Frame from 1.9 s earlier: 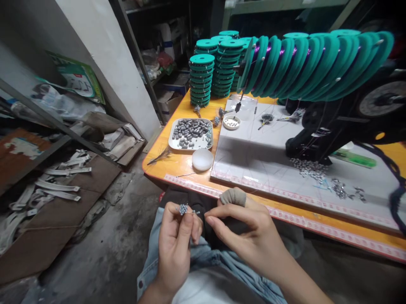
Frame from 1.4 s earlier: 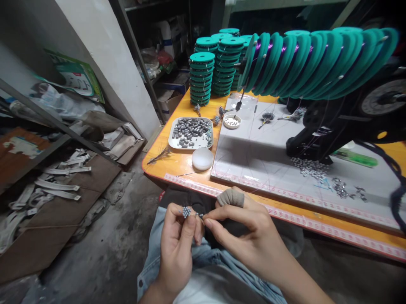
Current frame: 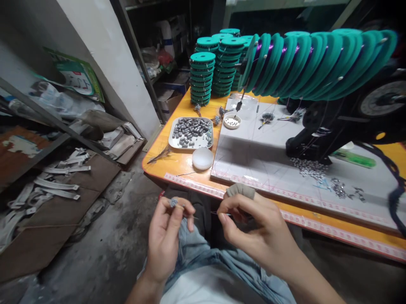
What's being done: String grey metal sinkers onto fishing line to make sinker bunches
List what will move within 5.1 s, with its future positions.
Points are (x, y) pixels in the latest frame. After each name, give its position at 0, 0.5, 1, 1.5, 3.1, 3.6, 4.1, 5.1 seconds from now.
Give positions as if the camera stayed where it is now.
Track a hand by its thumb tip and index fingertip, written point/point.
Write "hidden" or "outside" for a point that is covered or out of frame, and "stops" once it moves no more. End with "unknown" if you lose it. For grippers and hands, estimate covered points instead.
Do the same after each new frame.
bunch of blue-grey beads on wires: (173, 203) (188, 208) (196, 210) (150, 198) hidden (146, 203) (123, 198) (154, 146)
bunch of pale sleeves on wires: hidden hidden hidden hidden hidden (163, 234) (153, 222) hidden
thin fishing line: (214, 213) (204, 212) (203, 215) (219, 213) hidden (191, 218) (202, 208) (199, 209)
left hand: (178, 202)/(179, 212) (195, 211)/(188, 225) (200, 215)/(198, 227) (168, 200)/(167, 214) unknown
right hand: (225, 214)/(223, 222) (212, 214)/(207, 215) (208, 215)/(200, 214) (224, 211)/(222, 219) (203, 227)/(181, 214) (204, 225)/(191, 225) (211, 212)/(205, 214) (210, 213)/(203, 215)

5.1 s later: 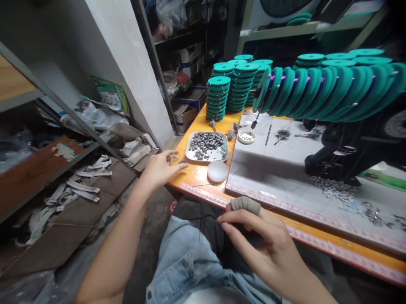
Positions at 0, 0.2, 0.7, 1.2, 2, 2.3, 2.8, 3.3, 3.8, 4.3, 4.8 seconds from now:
bunch of blue-grey beads on wires: (173, 156) (173, 164) (196, 213) (192, 215) (191, 220) (192, 220) (193, 219) (191, 215) (192, 221) (182, 226) (194, 182)
bunch of dark fittings on wires: (181, 161) (183, 164) (208, 215) (200, 217) (200, 221) (202, 221) (202, 224) (198, 220) (199, 226) (192, 227) (186, 171)
thin fishing line: (216, 220) (219, 219) (221, 213) (219, 220) (218, 223) (218, 223) (218, 224) (219, 224) (215, 227) (218, 239) (231, 207)
left hand: (185, 164)/(180, 155) (185, 167)/(182, 171) (213, 216)/(211, 216) (211, 215)/(209, 218) (212, 220)/(210, 224) (213, 221)/(210, 225) (216, 223)/(211, 225) (209, 217)/(206, 227) (209, 222)/(209, 227) (204, 224)/(204, 228) (187, 174)/(188, 164)
right hand: (228, 224)/(220, 225) (228, 222)/(221, 225) (229, 215)/(224, 218) (226, 222)/(223, 224) (227, 228)/(222, 236) (227, 228)/(222, 235) (225, 225)/(220, 230) (221, 230)/(222, 219) (221, 232)/(216, 229) (224, 243)/(240, 257) (240, 209)/(236, 215)

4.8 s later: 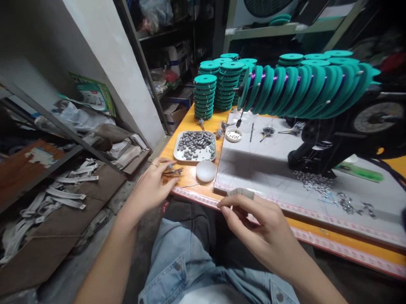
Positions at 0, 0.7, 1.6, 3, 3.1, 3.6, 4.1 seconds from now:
bunch of blue-grey beads on wires: (180, 183) (191, 148) (189, 205) (188, 211) (188, 214) (187, 220) (189, 212)
grey metal sinker: hidden hidden (206, 213) (213, 223) (215, 224) (217, 230) (215, 226)
thin fishing line: (217, 207) (218, 212) (215, 219) hidden hidden hidden hidden
left hand: (175, 175)/(176, 164) (197, 151)/(197, 150) (204, 208)/(207, 212) (217, 222)/(208, 215) (217, 224)/(209, 216) (220, 233)/(210, 230) (218, 227)/(210, 223)
right hand: (226, 209)/(222, 215) (226, 212)/(221, 220) (221, 219)/(218, 230) (224, 225)/(217, 197) (222, 227)/(216, 196) (222, 231)/(212, 205) (223, 234)/(227, 237)

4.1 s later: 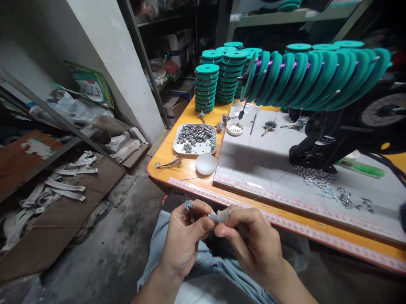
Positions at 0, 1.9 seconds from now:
right hand: (222, 226)/(226, 229) (235, 215)/(232, 219)

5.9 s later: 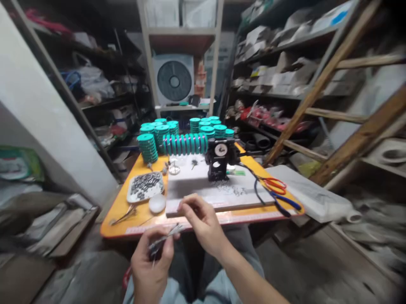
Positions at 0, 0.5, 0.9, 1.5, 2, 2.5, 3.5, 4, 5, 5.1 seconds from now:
bunch of blue-grey beads on wires: (154, 248) (163, 276) (160, 253) (160, 251) (157, 254) (155, 256) (149, 254) stops
bunch of pale sleeves on wires: (174, 231) (176, 252) (176, 265) hidden hidden hidden hidden hidden hidden hidden
grey metal sinker: hidden hidden hidden (176, 246) (171, 245) (168, 247) (164, 244) stops
left hand: (166, 247)/(160, 248) (178, 263)/(176, 259) (171, 241)/(178, 249) (179, 244)/(176, 249) (175, 244)/(175, 250) (172, 245)/(173, 248) (166, 243)/(166, 246) stops
right hand: (177, 214)/(175, 219) (176, 228)/(175, 235) (180, 233)/(174, 234) (177, 234)/(172, 234) (175, 239)/(171, 238) (176, 234)/(173, 235) (172, 243)/(169, 242) stops

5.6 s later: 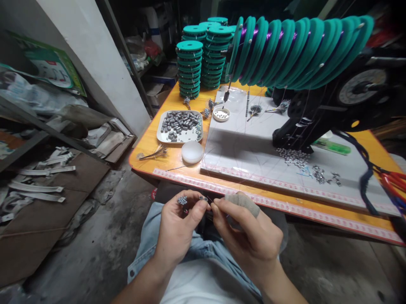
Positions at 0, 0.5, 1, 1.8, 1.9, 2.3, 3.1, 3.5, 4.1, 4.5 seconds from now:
bunch of blue-grey beads on wires: (182, 201) (182, 201) (184, 211) (178, 202) (178, 203) (119, 191) (148, 179) (190, 191) (181, 198) (187, 202)
bunch of pale sleeves on wires: hidden hidden (213, 223) (202, 226) (199, 230) (184, 199) (165, 159) stops
grey metal sinker: (203, 198) (202, 199) (207, 206) hidden hidden hidden hidden hidden hidden hidden
thin fishing line: (211, 202) (210, 202) (210, 206) (204, 208) (203, 210) (212, 204) (186, 192) (194, 192) (200, 198) (200, 198)
left hand: (205, 200)/(203, 200) (205, 200)/(203, 201) (204, 208)/(207, 209) (199, 208)/(200, 209) (197, 209)/(198, 210) (154, 183)/(156, 186) (149, 178)/(162, 164) (195, 192)/(200, 208) (192, 198)/(196, 209) (193, 200)/(198, 212)
right hand: (216, 208)/(213, 206) (216, 208)/(212, 207) (214, 208)/(211, 204) (210, 211)/(204, 206) (208, 213)/(203, 214) (216, 213)/(218, 228) (199, 191)/(192, 190) (199, 190)/(190, 189) (209, 199)/(201, 198) (208, 199)/(202, 198)

